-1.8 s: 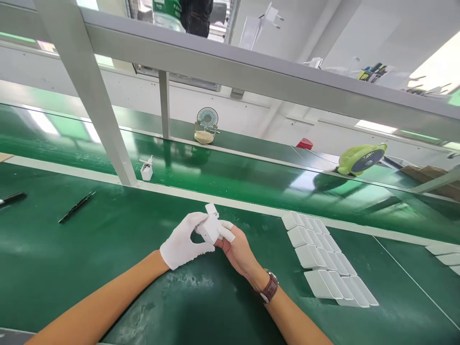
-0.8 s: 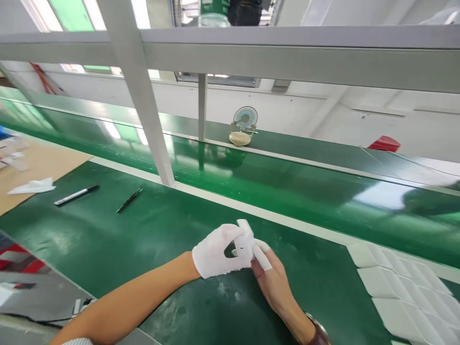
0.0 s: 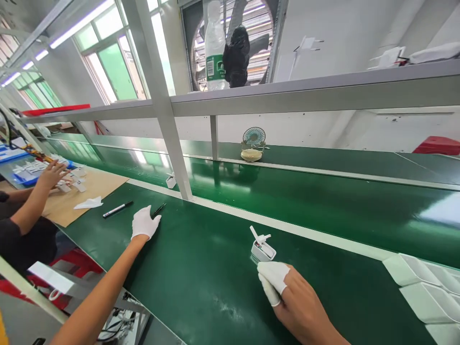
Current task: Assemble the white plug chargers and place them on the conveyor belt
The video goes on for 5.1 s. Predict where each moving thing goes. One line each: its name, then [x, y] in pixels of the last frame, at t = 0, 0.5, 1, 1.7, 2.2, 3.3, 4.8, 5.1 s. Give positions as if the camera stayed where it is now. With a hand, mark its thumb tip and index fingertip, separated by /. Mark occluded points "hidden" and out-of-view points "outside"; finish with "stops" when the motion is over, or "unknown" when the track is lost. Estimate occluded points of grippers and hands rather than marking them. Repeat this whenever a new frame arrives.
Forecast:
white plug charger: [262, 249] [262, 249] [263, 250] [239, 248] [239, 251] [243, 260] [236, 248] [235, 247]
black tweezers: [158, 210] [227, 263] [315, 256] [287, 270] [279, 268] [269, 280] [284, 273] [282, 275]
left hand: [162, 212]/[159, 208] [236, 268]/[231, 269] [275, 266]/[259, 232] [240, 229]/[250, 242] [240, 233]/[247, 242] [245, 240]/[252, 250] [235, 229]/[245, 238] [235, 228]/[245, 237]
right hand: [267, 278]/[254, 265] [253, 290]/[243, 272] [317, 251]/[310, 241] [274, 268]/[274, 266] [272, 269]/[266, 259] [263, 280]/[257, 270] [274, 272]/[269, 260] [272, 272]/[264, 257]

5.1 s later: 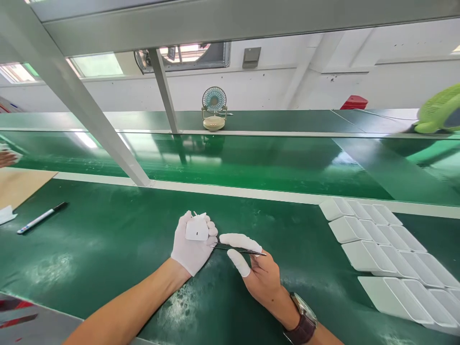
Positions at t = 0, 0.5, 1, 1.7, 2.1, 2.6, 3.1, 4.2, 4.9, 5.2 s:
white plug charger: [197, 228] [214, 228] [216, 229] [216, 229] [216, 229] [217, 235] [220, 236] [225, 235] [224, 233] [221, 235]
black tweezers: [240, 250] [256, 233] [234, 256] [122, 206] [118, 203] [113, 211] stops
left hand: [195, 209]/[205, 217] [229, 245]/[221, 212] [221, 240]/[217, 258] [121, 206]/[124, 207] [118, 202]/[120, 201] [147, 209]/[147, 200] [214, 241]/[222, 215] [205, 233]/[205, 237] [212, 241]/[207, 211] [210, 231]/[207, 232]
right hand: [231, 249]/[223, 236] [251, 233]/[246, 222] [232, 266]/[224, 254] [221, 247]/[231, 216] [218, 242]/[226, 209] [215, 247]/[218, 217] [229, 246]/[222, 226] [227, 243]/[216, 231] [229, 242]/[218, 236] [229, 241]/[220, 234]

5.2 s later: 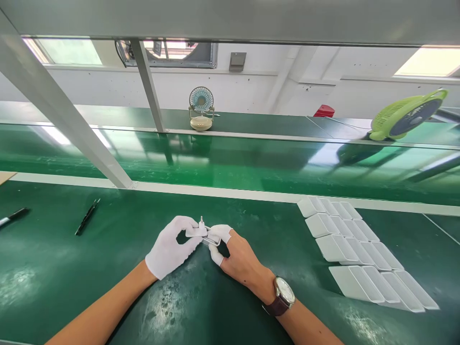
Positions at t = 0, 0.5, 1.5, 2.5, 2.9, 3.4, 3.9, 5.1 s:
white plug charger: [208, 237] [210, 235] [205, 242] [201, 240] [206, 246] [209, 245] [218, 223] [221, 230]
black tweezers: [88, 217] [88, 217] [88, 217] [88, 217] [88, 217] [88, 217] [88, 217] [197, 254]
left hand: [197, 234]/[194, 234] [195, 235]/[193, 239] [200, 238]/[204, 229] [206, 248]/[205, 232] [193, 234]/[203, 233] [193, 237]/[205, 233] [199, 233]/[203, 226] [198, 251]/[199, 257]
right hand: [216, 242]/[207, 236] [215, 243]/[204, 231] [211, 231]/[206, 239] [208, 237]/[207, 240] [211, 234]/[207, 240] [210, 234]/[206, 240] [222, 229]/[220, 221] [207, 269]/[208, 277]

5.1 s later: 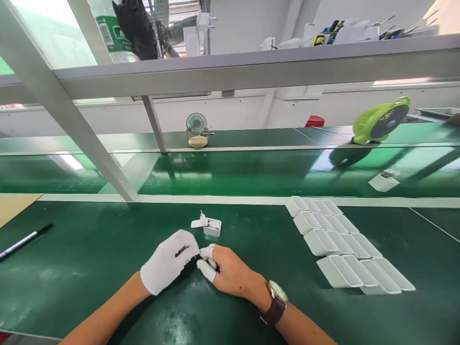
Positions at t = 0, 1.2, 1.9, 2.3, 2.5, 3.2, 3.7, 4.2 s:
white plug charger: [211, 227] [185, 226] [189, 229] [192, 234] [194, 236] [196, 239] [188, 217] [191, 223]
black tweezers: [195, 256] [217, 237] [217, 236] [214, 245] [217, 246] [213, 246] [217, 234] [222, 236]
left hand: [192, 244]/[193, 250] [184, 210]/[192, 211] [182, 208]/[193, 215] [188, 213]/[193, 216] [192, 214]/[195, 218] [195, 217]/[198, 222] [199, 217]/[184, 197] [184, 216]/[181, 204]
right hand: [200, 260]/[201, 268] [207, 236]/[207, 235] [209, 239]/[207, 232] [207, 246]/[201, 239] [206, 246]/[200, 243] [204, 247]/[197, 245] [214, 234]/[209, 229] [219, 241]/[216, 218]

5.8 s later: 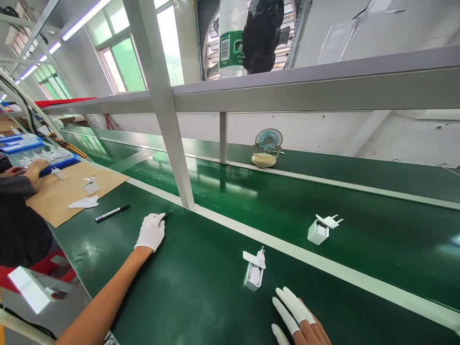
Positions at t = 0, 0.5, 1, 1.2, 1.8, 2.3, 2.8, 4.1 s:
white plug charger: [254, 273] [254, 273] [254, 273] [254, 273] [267, 277] [282, 304] [285, 309] [276, 297]
left hand: [161, 220]/[165, 214] [157, 222]/[164, 214] [153, 222]/[160, 213] [163, 221]/[168, 213] [271, 302]/[271, 271] [281, 313]/[279, 282] [276, 328]/[275, 279] [264, 314]/[262, 278]

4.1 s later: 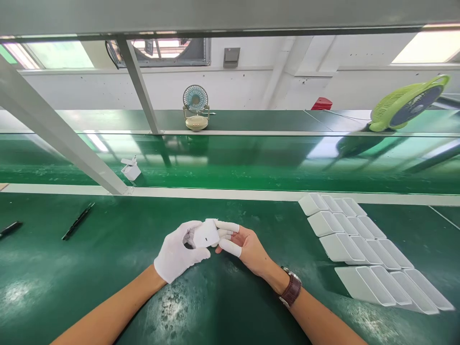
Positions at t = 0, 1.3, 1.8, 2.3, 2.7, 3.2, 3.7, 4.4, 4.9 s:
white plug charger: [206, 234] [209, 231] [210, 241] [214, 240] [210, 239] [207, 245] [210, 244] [210, 244] [209, 239]
left hand: [203, 250]/[200, 225] [209, 245]/[206, 218] [202, 240]/[208, 227] [212, 249]/[208, 222] [205, 242]/[207, 222] [197, 235]/[205, 230] [196, 236]/[207, 226] [197, 236]/[206, 227] [212, 251]/[207, 222]
right hand: [220, 243]/[213, 222] [219, 239]/[214, 227] [216, 235]/[209, 228] [218, 229]/[208, 228] [216, 231]/[207, 231] [213, 235]/[206, 234] [214, 232]/[204, 235] [213, 233]/[204, 235] [216, 231]/[207, 230]

